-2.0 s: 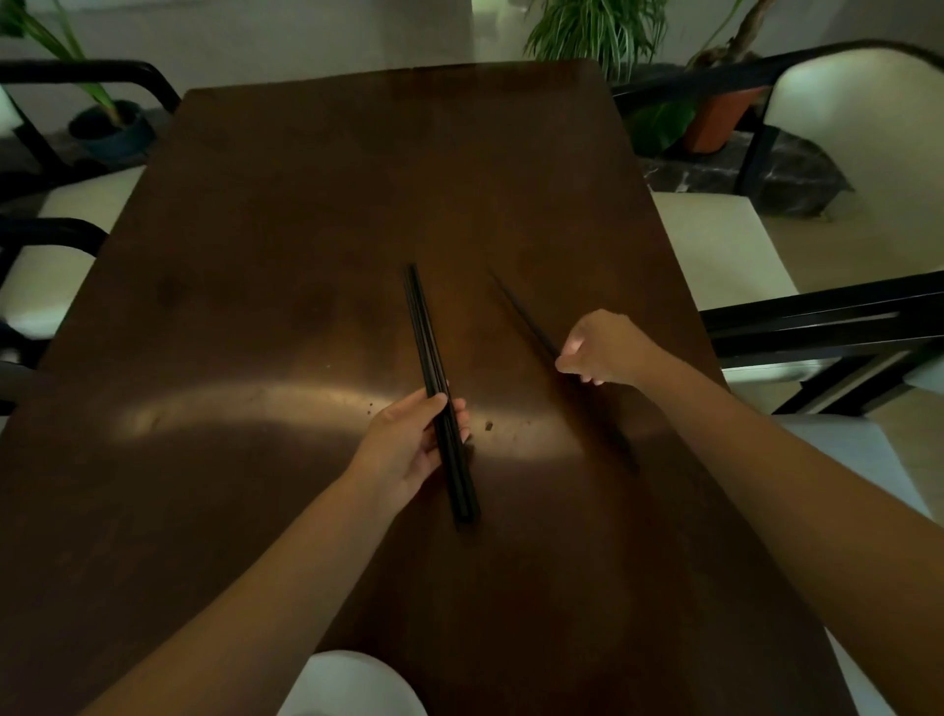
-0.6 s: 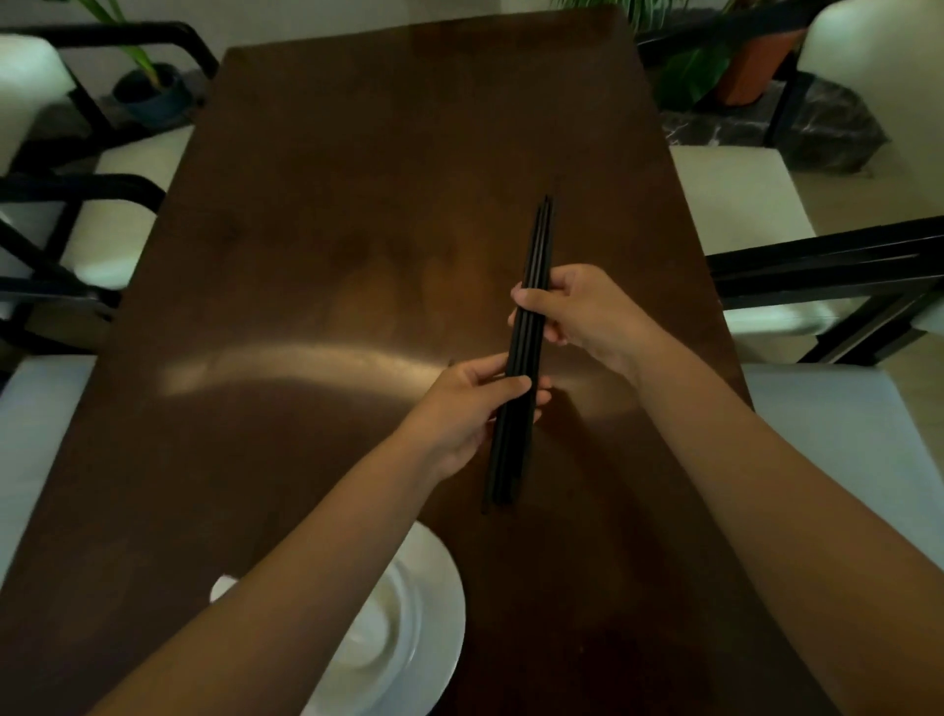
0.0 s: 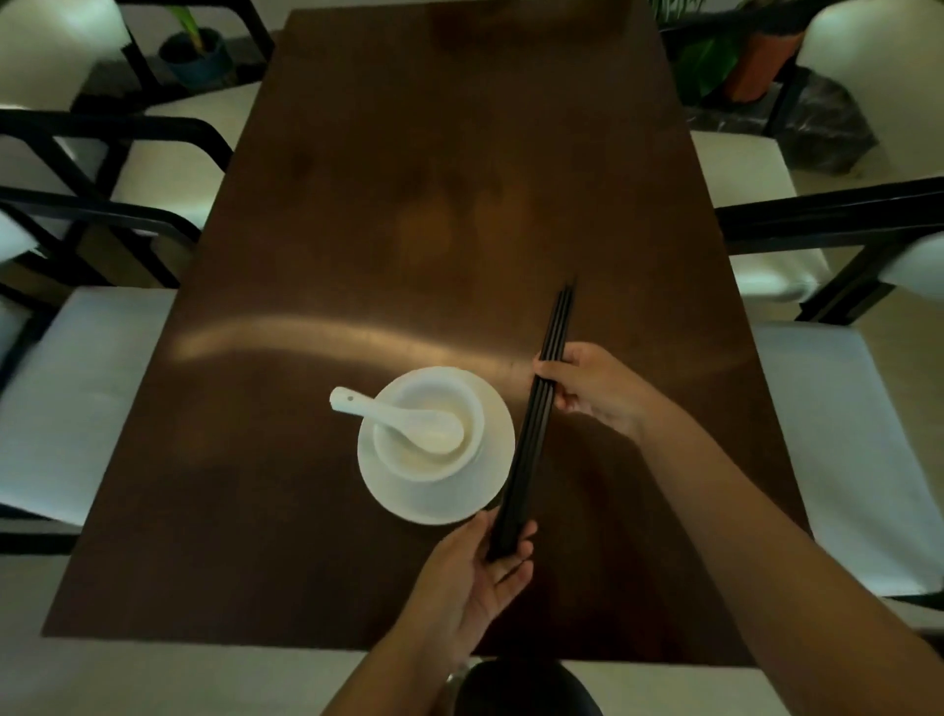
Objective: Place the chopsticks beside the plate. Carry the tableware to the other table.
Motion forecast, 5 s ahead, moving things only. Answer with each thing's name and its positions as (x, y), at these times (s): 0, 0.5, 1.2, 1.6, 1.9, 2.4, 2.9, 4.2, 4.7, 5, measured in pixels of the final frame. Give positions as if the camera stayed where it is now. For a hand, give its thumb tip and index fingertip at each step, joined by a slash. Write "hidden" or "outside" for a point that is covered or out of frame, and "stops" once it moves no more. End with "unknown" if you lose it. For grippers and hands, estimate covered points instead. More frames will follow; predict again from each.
bundle of black chopsticks: (535, 424) (497, 451) (491, 450) (485, 451) (485, 450) (484, 449) (488, 452) outside outside hidden
stack of white plates: (435, 447) (435, 447) (435, 447) (435, 447) (435, 447) (435, 447) (443, 448) outside outside hidden
stack of small white bowls: (428, 425) (428, 425) (428, 425) (428, 425) (428, 425) (428, 425) (433, 425) outside hidden hidden
stack of white soup spoons: (401, 419) (401, 419) (401, 419) (401, 419) (401, 419) (401, 419) (403, 418) outside hidden hidden
left hand: (494, 519)/(522, 519) (455, 554)/(469, 542) (445, 542)/(458, 529) (441, 539)/(458, 530) (417, 542)/(444, 539) (359, 436)/(364, 429) (369, 433)/(381, 415) outside outside unknown
right hand: (531, 373)/(528, 381) (494, 412)/(497, 418) (496, 420)/(511, 402) (497, 402)/(507, 404) (500, 407)/(507, 417) (507, 457)/(505, 438) (507, 460)/(503, 431) outside unknown

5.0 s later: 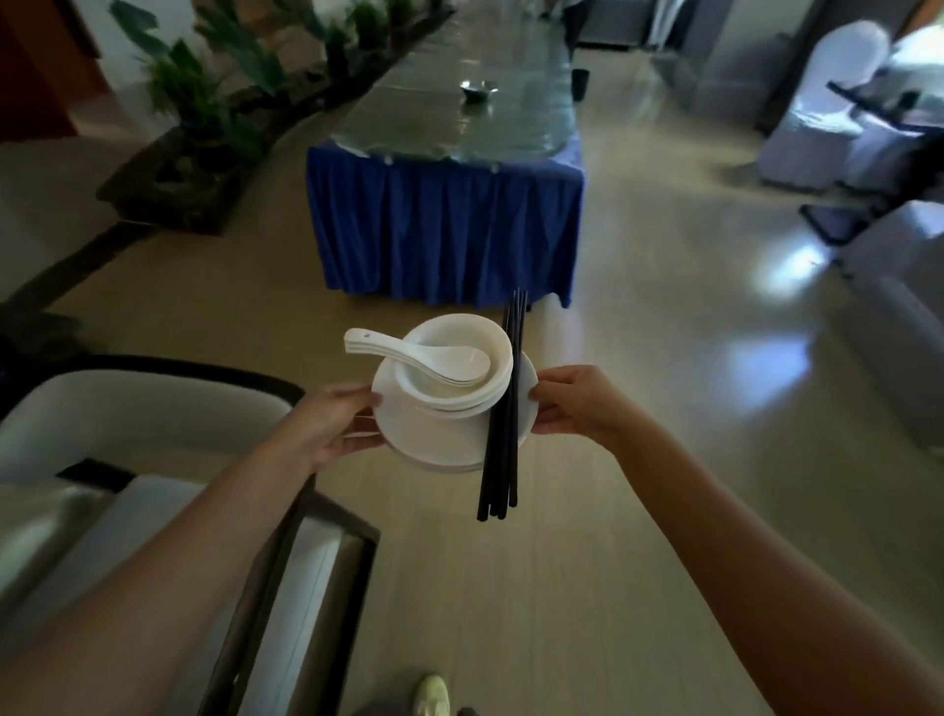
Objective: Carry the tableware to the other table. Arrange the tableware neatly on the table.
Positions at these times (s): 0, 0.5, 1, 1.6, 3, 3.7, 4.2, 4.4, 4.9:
bundle of black chopsticks: (506, 406) (634, 296) (675, 217) (681, 145) (559, 81) (523, 92) (512, 111) (509, 115) (508, 117)
stack of white plates: (454, 402) (604, 280) (655, 200) (666, 129) (559, 76) (525, 89) (512, 109) stops
stack of small white bowls: (453, 363) (610, 251) (659, 177) (670, 110) (555, 65) (522, 79) (509, 99) stops
stack of white soup spoons: (419, 356) (590, 239) (645, 167) (660, 102) (549, 67) (517, 84) (505, 105) stops
left hand: (389, 390)/(394, 384) (551, 273)/(559, 269) (614, 195)/(623, 192) (636, 126)/(643, 122) (549, 82)/(547, 80) (520, 97)/(518, 92) (509, 117)/(505, 116) (507, 121)/(502, 119) (513, 124)/(515, 127)
right hand: (534, 392)/(523, 385) (659, 285)/(647, 285) (700, 198)/(690, 199) (697, 129)/(690, 131) (563, 73)/(559, 72) (527, 86)/(520, 87) (515, 103)/(507, 107) (512, 109)/(503, 112) (503, 106)/(499, 111)

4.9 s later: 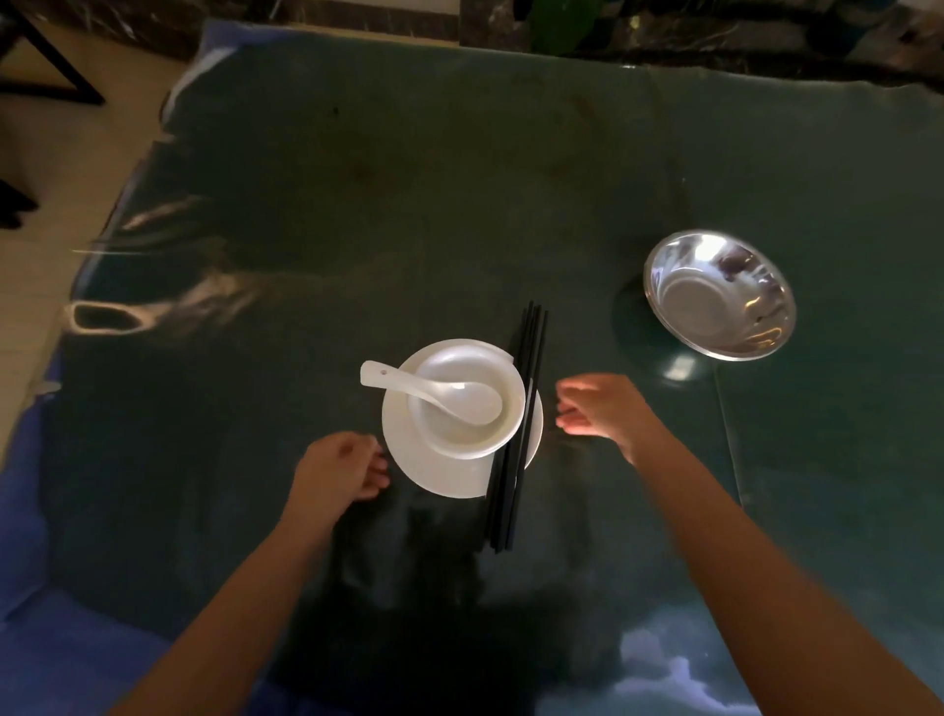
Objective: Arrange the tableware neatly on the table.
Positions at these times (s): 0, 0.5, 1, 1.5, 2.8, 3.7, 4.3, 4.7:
bundle of black chopsticks: (518, 427) (518, 426) (533, 416) (514, 309) (255, 306) stops
stack of white soup spoons: (434, 391) (434, 391) (434, 391) (434, 391) (434, 391) (434, 391) (441, 397) (376, 307)
left hand: (375, 440)/(383, 453) (481, 515)/(512, 522) (500, 516)/(526, 514) (456, 425)/(486, 419) (242, 383)/(211, 358) (348, 365)/(350, 343) (381, 374)/(395, 369) (321, 326)/(326, 320)
right hand: (557, 397)/(551, 391) (528, 334)/(528, 339) (540, 321)/(537, 319) (517, 175)/(517, 169) (276, 233)/(281, 223) (388, 310)/(381, 305) (478, 375)/(469, 382) (400, 262)/(392, 254)

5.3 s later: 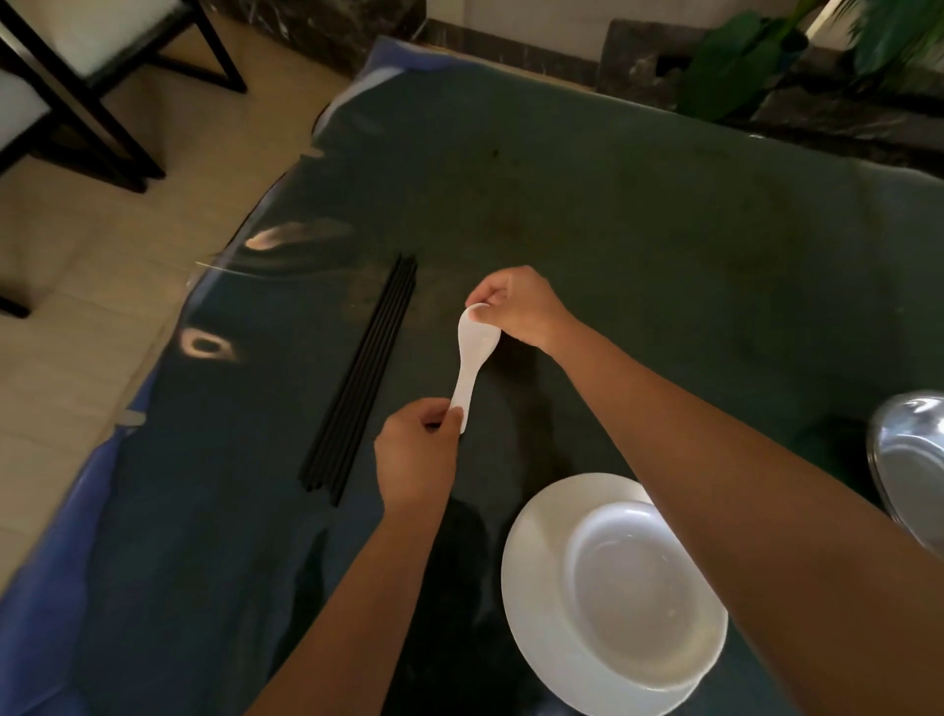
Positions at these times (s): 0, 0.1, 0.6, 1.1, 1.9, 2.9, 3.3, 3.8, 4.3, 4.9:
stack of white plates: (612, 598) (612, 598) (612, 598) (612, 598) (612, 598) (613, 596) (710, 595) (760, 511) (760, 483) (760, 460)
stack of small white bowls: (645, 595) (645, 595) (645, 595) (643, 594) (598, 401) (592, 393) stops
left hand: (452, 406)/(455, 404) (451, 405)/(454, 402) (476, 437)/(481, 438) (562, 581)/(581, 586) (540, 385)/(551, 392) (505, 566)/(541, 545) (605, 544)/(627, 539) (662, 484)/(673, 478) (667, 496)/(660, 473) (718, 533)/(724, 531)
right hand: (475, 311)/(466, 310) (474, 309)/(467, 308) (571, 368)/(561, 349) (703, 573)/(674, 563) (649, 395)/(636, 378) (714, 599)/(682, 551) (798, 614)/(783, 574) (836, 531)/(844, 516) (816, 550)/(829, 536) (804, 412)/(786, 358)

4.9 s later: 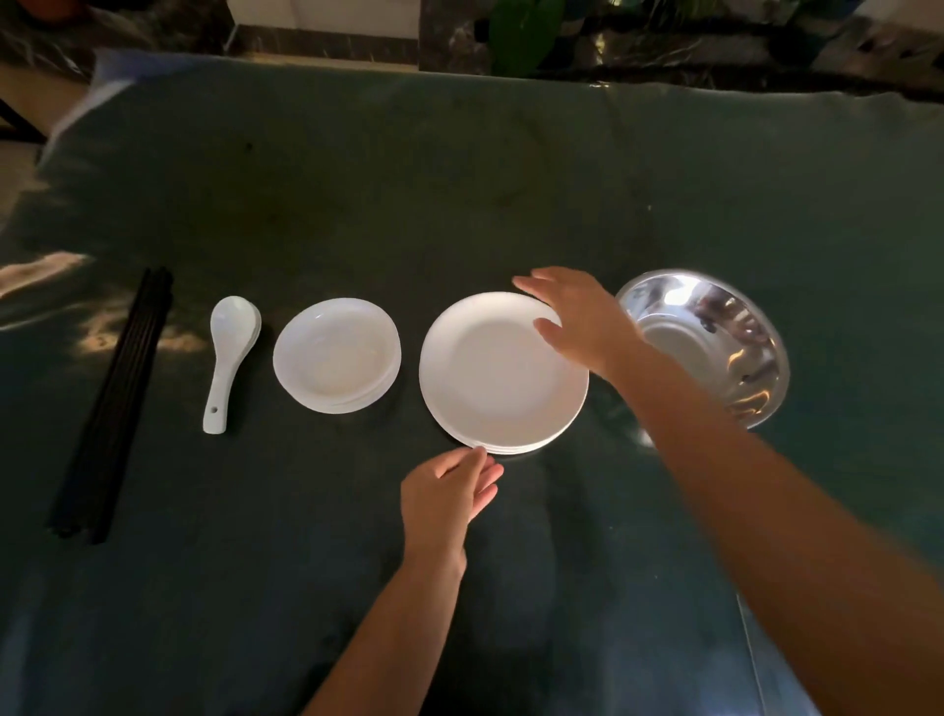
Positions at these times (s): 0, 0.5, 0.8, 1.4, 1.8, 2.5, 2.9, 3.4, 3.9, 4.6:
stack of white plates: (503, 372) (505, 370) (497, 341) (497, 328) stops
stack of small white bowls: (336, 354) (336, 354) (336, 354) (336, 354) (336, 354) (329, 325) (334, 302) (331, 312) stops
stack of white soup spoons: (227, 362) (227, 362) (227, 362) (227, 362) (227, 362) (227, 362) (227, 362) (227, 362) (231, 361) (231, 316)
left hand: (481, 449)/(488, 444) (482, 435)/(492, 439) (473, 404)/(485, 407) (460, 401)/(464, 405) (297, 394)/(282, 383) (314, 364)/(297, 332) (320, 334)/(301, 306) (301, 346)/(263, 312) (224, 458)/(226, 412) (214, 389)/(221, 361)
right hand: (540, 319)/(518, 275) (530, 299)/(496, 296) (523, 274)/(497, 269) (512, 266)/(499, 241) (363, 316)/(334, 289) (373, 286)/(327, 256) (375, 272)/(333, 242) (352, 280)/(327, 250) (241, 302)/(226, 299) (229, 262)/(227, 265)

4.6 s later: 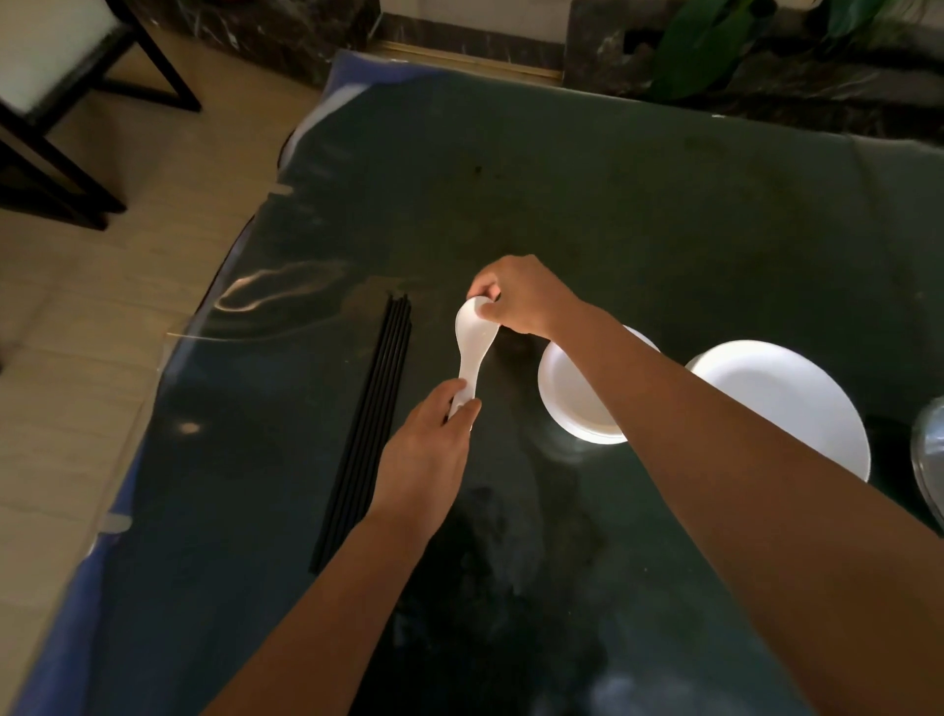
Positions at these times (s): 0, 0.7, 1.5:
bundle of black chopsticks: (369, 433) (369, 433) (369, 399)
left hand: (459, 439)/(468, 410) (460, 452)/(450, 400) (370, 460)/(335, 412)
right hand: (480, 302)/(470, 301) (466, 282)/(459, 265) (404, 303)/(371, 297)

